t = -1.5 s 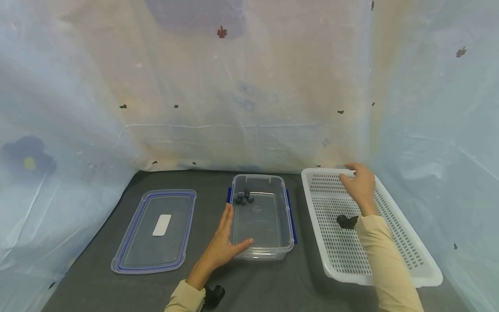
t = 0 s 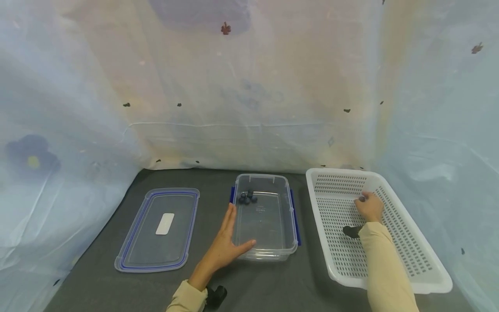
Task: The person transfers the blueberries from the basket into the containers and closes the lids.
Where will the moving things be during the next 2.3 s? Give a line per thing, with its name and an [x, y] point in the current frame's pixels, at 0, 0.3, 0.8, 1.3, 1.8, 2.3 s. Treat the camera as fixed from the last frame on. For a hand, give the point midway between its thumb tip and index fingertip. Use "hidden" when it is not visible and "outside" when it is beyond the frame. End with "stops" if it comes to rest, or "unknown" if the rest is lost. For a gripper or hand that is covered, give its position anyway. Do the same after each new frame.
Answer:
blueberry: [363, 198] [360, 200] [354, 201] [356, 194] [354, 183] [338, 167]
right hand: [361, 198] [359, 199] [354, 205] [355, 196] [353, 183] [337, 168]

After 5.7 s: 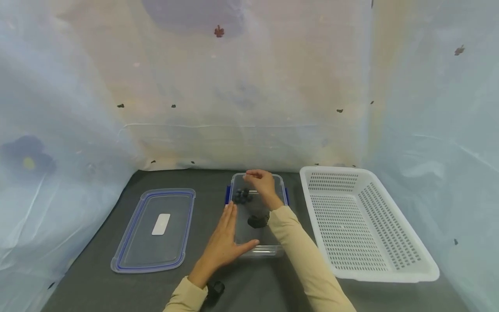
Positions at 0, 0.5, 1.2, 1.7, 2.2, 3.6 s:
clear lid with blue rim: [156, 230] [156, 230] [156, 230] [156, 230] [157, 229] [210, 183]
left hand: [243, 223] [234, 217] [152, 208] [130, 218] [131, 224] [173, 181]
right hand: [242, 175] [236, 173] [184, 202] [181, 215] [184, 219] [238, 169]

